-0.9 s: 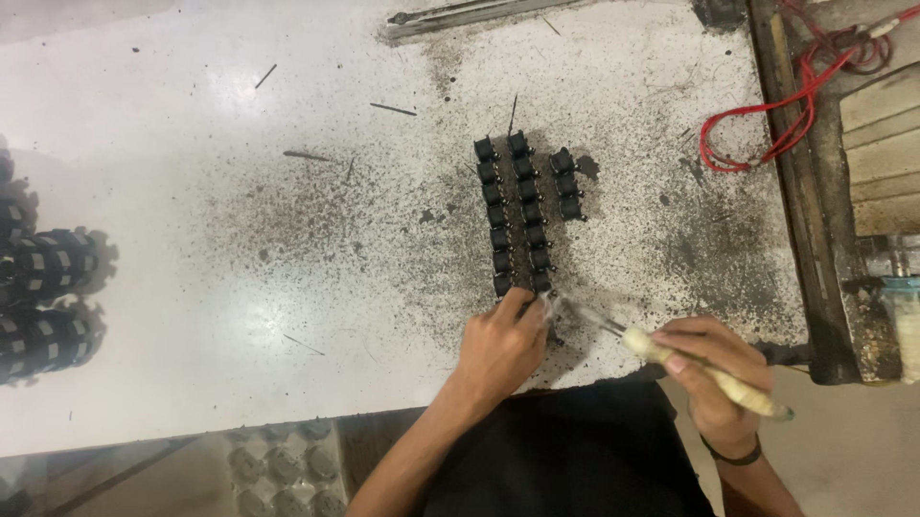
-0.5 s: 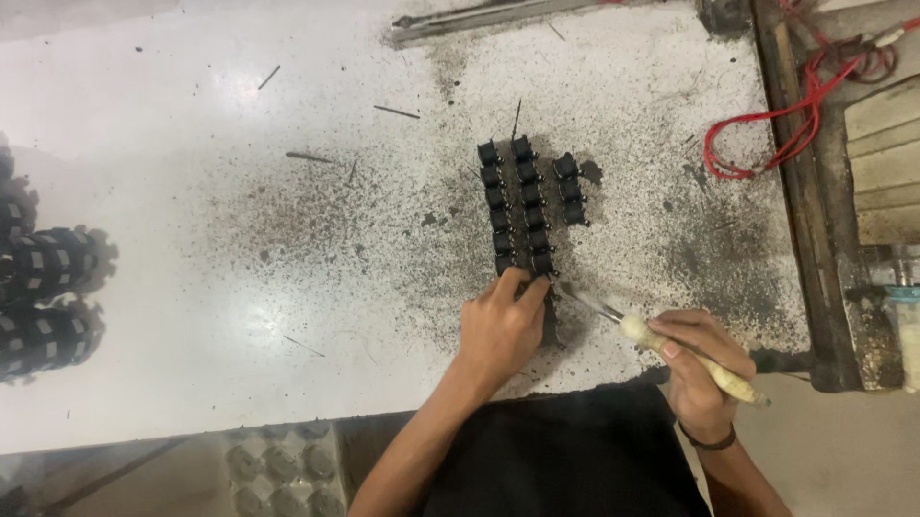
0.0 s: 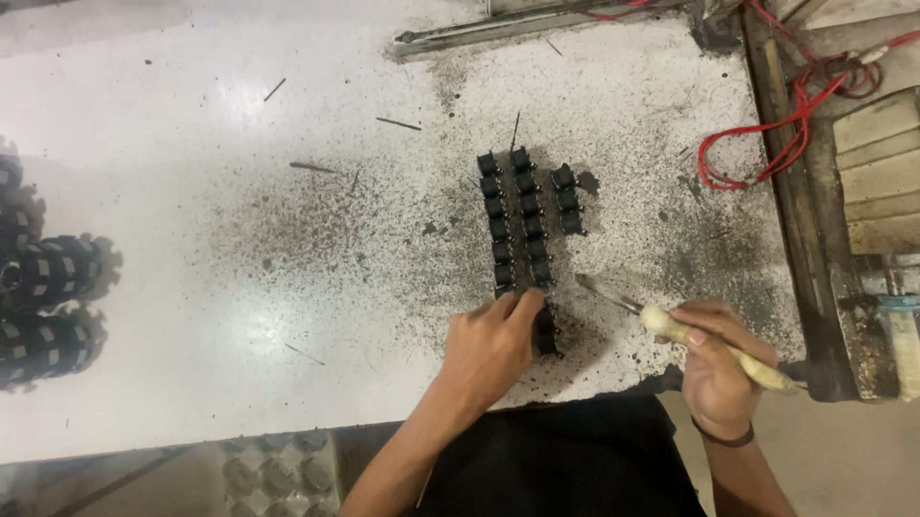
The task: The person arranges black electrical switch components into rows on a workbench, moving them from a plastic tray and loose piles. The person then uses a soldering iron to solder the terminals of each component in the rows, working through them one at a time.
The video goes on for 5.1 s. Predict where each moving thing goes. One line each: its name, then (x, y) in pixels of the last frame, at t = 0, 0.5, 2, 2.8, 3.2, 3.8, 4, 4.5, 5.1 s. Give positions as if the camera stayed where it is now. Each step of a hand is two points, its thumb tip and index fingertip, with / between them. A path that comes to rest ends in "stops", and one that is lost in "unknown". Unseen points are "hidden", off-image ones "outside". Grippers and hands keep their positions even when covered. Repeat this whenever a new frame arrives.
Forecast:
soldering iron with cream handle: (676, 329) (645, 318) (675, 292) (643, 287) (641, 283) (652, 280) (647, 280) (638, 262) (633, 260)
left hand: (517, 304)/(532, 293) (534, 284)/(544, 267) (522, 279)/(539, 266) (532, 261)/(539, 244) (534, 257)/(538, 252) (530, 256)/(537, 246) (530, 255)/(536, 244) (511, 226)/(529, 217) (526, 233)/(535, 221)
right hand: (692, 334)/(679, 319) (664, 321)/(655, 305) (695, 302)/(682, 288) (661, 290)/(649, 275) (660, 286)/(647, 273) (668, 285)/(655, 270) (663, 283)/(651, 270) (664, 268)/(651, 254) (650, 262)/(639, 250)

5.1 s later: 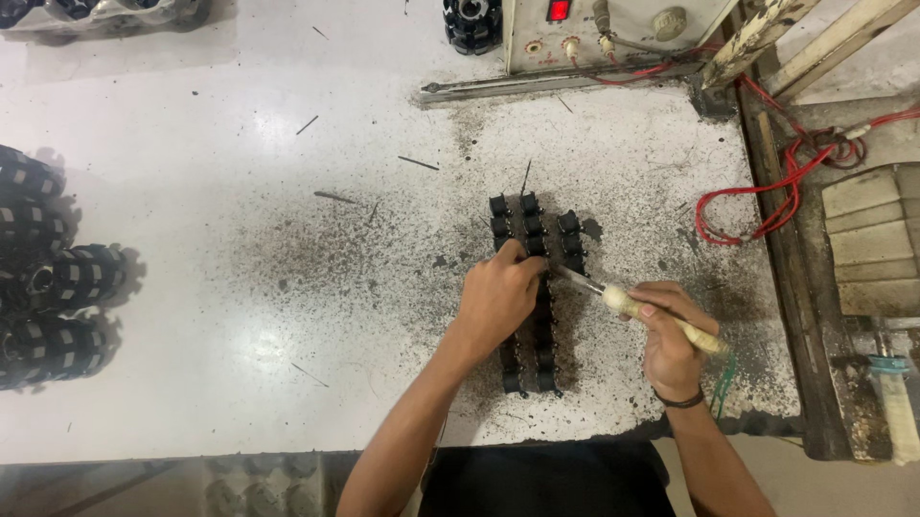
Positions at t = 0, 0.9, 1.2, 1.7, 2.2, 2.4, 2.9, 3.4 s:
soldering iron with cream handle: (632, 306) (630, 303) (655, 291) (634, 280) (629, 279) (635, 275) (626, 279) (639, 248)
thin solder wire: hidden hidden (450, 414) hidden hidden hidden (446, 411) (448, 361)
left hand: (531, 273)/(541, 262) (530, 272)/(535, 264) (533, 270)/(539, 260) (524, 243)/(539, 227) (532, 248)/(537, 246) (532, 252)/(535, 247) (530, 247)/(534, 238) (517, 174)/(533, 162)
right hand: (649, 309)/(638, 296) (649, 306)/(638, 293) (673, 294)/(663, 282) (647, 283)/(638, 269) (645, 278)/(635, 269) (649, 277)/(639, 267) (641, 278)/(632, 266) (646, 248)/(638, 244)

